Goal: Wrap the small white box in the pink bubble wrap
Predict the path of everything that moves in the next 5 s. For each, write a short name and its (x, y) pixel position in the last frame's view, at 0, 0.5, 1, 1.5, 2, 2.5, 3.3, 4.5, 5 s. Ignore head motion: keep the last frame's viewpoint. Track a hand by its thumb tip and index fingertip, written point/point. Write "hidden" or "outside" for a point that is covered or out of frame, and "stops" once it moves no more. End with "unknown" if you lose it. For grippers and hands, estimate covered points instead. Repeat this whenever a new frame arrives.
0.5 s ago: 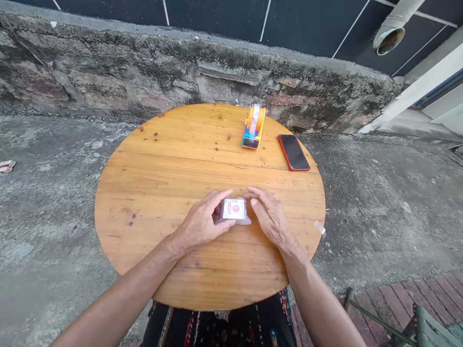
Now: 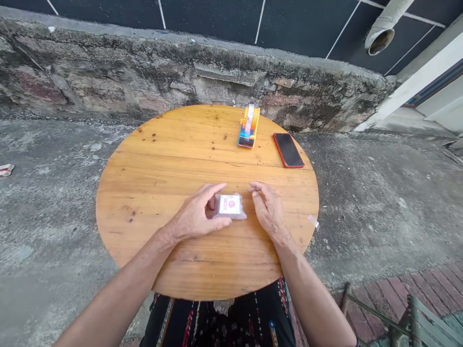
left hand: (226, 217)/(226, 185) (212, 197)/(214, 191) (209, 205)/(214, 198) (211, 223)/(213, 225) (208, 223)/(213, 220) (215, 219)/(219, 215) (214, 226)/(216, 219) (226, 213)/(220, 187) (227, 220)/(219, 185)
right hand: (256, 193)/(249, 185) (251, 201)/(244, 195) (249, 205)/(244, 200) (240, 217)/(241, 216) (250, 220)/(247, 217) (243, 214)/(239, 214) (253, 215)/(248, 212) (230, 190)/(228, 196) (234, 181)/(234, 186)

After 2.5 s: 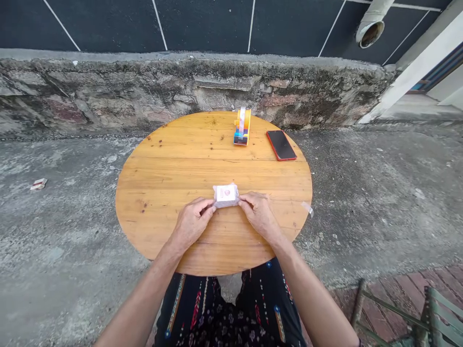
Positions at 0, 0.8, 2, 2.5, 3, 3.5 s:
small white box with red label: (226, 194) (226, 195) (226, 196) (227, 199) (227, 205) (229, 214)
left hand: (214, 207)/(218, 205) (213, 212)/(214, 206) (223, 201)/(217, 179) (224, 207)/(216, 177) (228, 213)/(208, 177) (224, 226)/(216, 192)
right hand: (239, 202)/(235, 203) (247, 202)/(243, 199) (226, 181)/(224, 186) (227, 172)/(227, 175) (232, 159)/(231, 164) (235, 147)/(235, 152)

